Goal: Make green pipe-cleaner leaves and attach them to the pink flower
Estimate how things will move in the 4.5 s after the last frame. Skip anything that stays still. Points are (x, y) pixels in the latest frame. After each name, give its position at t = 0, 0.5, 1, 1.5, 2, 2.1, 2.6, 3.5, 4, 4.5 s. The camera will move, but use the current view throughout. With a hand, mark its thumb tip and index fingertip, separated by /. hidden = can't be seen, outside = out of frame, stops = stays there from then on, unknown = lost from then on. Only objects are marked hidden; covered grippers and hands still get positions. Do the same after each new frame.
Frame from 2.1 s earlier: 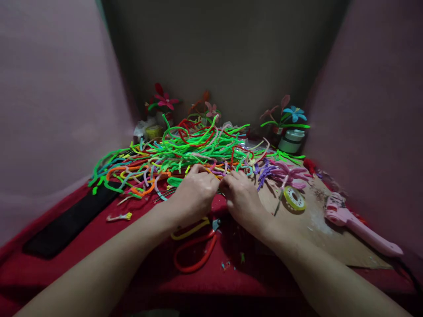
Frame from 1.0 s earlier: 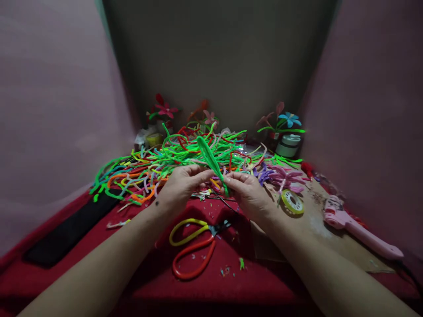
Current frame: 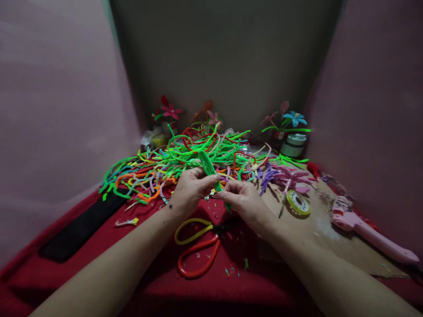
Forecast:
green pipe-cleaner leaf: (213, 175) (213, 180) (213, 183) (213, 187) (211, 183) (210, 182) (211, 185) (210, 189) (210, 188) (214, 187)
left hand: (221, 175)/(211, 182) (215, 171)/(210, 172) (212, 168)/(203, 175) (206, 165)/(204, 171) (199, 156)/(199, 164) (196, 154)/(201, 161) (204, 162)/(202, 166) (204, 166)/(201, 173) (207, 168)/(198, 175) (213, 175)/(210, 180)
right hand: (217, 194)/(228, 201) (216, 195)/(225, 201) (216, 197)/(228, 204) (215, 200)/(225, 206) stops

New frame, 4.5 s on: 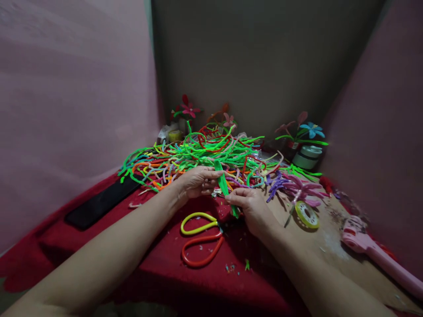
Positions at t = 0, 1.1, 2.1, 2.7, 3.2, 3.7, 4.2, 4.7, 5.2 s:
green pipe-cleaner leaf: (224, 185) (230, 198) (238, 212) (235, 216) (236, 214) (227, 198) (227, 193) (228, 185) (225, 180)
left hand: (225, 173)/(221, 178) (235, 181)/(227, 185) (235, 180)/(233, 183) (226, 185)/(226, 188) (232, 182)/(230, 187) (227, 171)/(221, 176) (231, 176)/(216, 180) (235, 185)/(225, 190) (231, 178)/(225, 179)
right hand: (225, 199)/(231, 204) (225, 194)/(225, 199) (228, 193)/(226, 197) (223, 200)/(225, 206) (225, 198)/(225, 203) (223, 199)/(223, 205) (224, 197)/(222, 202) (227, 194)/(226, 200) (228, 193)/(226, 196)

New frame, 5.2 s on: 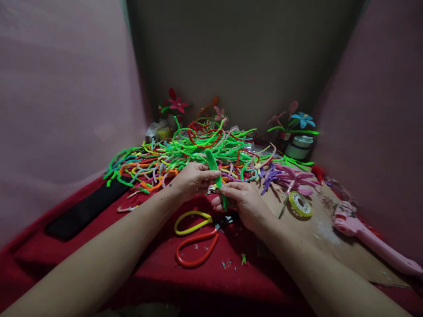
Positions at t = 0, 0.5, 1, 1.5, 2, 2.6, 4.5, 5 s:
green pipe-cleaner leaf: (217, 176) (218, 179) (220, 182) (223, 184) (256, 168) (248, 179) (252, 161) (252, 161)
left hand: (223, 173)/(217, 175) (220, 169)/(213, 175) (224, 176)/(216, 179) (227, 178)/(225, 181) (229, 183)/(224, 187) (225, 177)/(219, 182) unknown
right hand: (221, 189)/(219, 193) (221, 191)/(220, 196) (221, 189)/(218, 194) (223, 187)/(223, 191) (254, 169)/(254, 174) (255, 170)/(252, 169) (245, 170)/(242, 178) (234, 176)/(231, 181)

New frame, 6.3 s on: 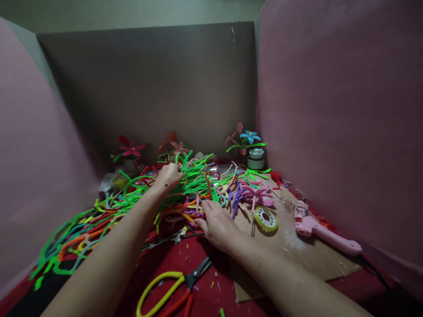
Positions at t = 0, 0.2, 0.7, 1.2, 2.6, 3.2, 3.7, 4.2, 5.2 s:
long green pipe cleaners: hidden (182, 163) (192, 179) (214, 176) (188, 213) (172, 254) (178, 252) (186, 242) (201, 218)
left hand: (184, 176)/(183, 180) (185, 172)/(184, 178) (195, 185)/(197, 187) (186, 193)/(186, 198) (148, 189)/(150, 197) (187, 187)/(190, 188) (189, 197)/(189, 193) (182, 182)/(184, 182) (189, 200)/(187, 205)
right hand: (196, 219)/(199, 205) (197, 220)/(198, 209) (193, 181)/(194, 182) (221, 164)/(218, 170) (217, 186)/(215, 192) (199, 215)/(196, 213) (198, 212)/(195, 215) (205, 199)/(204, 201) (205, 180)/(205, 184)

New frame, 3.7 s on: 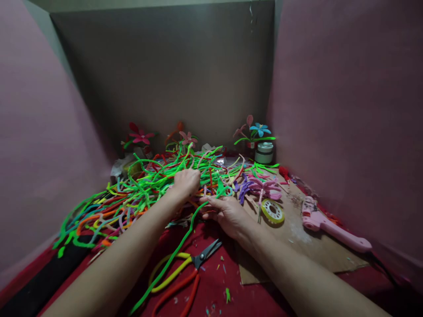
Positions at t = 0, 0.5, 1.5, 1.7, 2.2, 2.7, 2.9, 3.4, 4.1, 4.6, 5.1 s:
long green pipe cleaners: (187, 234) (194, 226) (208, 205) (254, 172) (214, 221) (201, 215) (199, 219) (200, 219) (190, 222) (195, 220) (199, 218)
left hand: (196, 186)/(196, 182) (190, 170)/(191, 171) (196, 188)/(194, 192) (191, 187)/(190, 191) (225, 205)/(226, 221) (199, 226)/(201, 236) (197, 227)/(200, 237) (200, 227)/(204, 237) (195, 222)/(201, 229) (196, 222)/(198, 227) (201, 228)/(205, 222)
right hand: (207, 199)/(203, 202) (213, 187)/(211, 189) (214, 169)/(215, 173) (278, 131)/(272, 136) (236, 159)/(231, 162) (225, 174)/(223, 170) (227, 174)/(227, 171) (223, 166)/(226, 156) (210, 179)/(206, 174) (207, 189)/(202, 191) (205, 192)/(201, 193)

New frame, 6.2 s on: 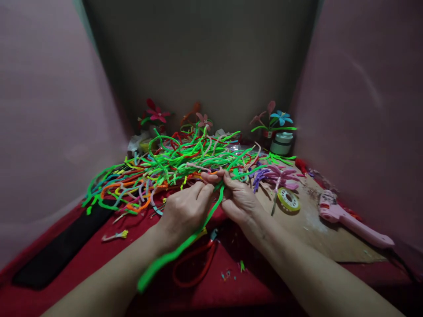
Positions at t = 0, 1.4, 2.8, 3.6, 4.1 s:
long green pipe cleaners: (220, 194) (223, 202) (223, 199) (227, 195) (217, 187)
left hand: (210, 198)/(213, 193) (219, 212)/(216, 213) (219, 212)/(217, 226) (220, 209)/(216, 222) (209, 200)/(211, 212)
right hand: (222, 171)/(223, 173) (230, 171)/(235, 166) (253, 154)/(247, 152) (266, 150)/(268, 157) (228, 168)/(227, 168)

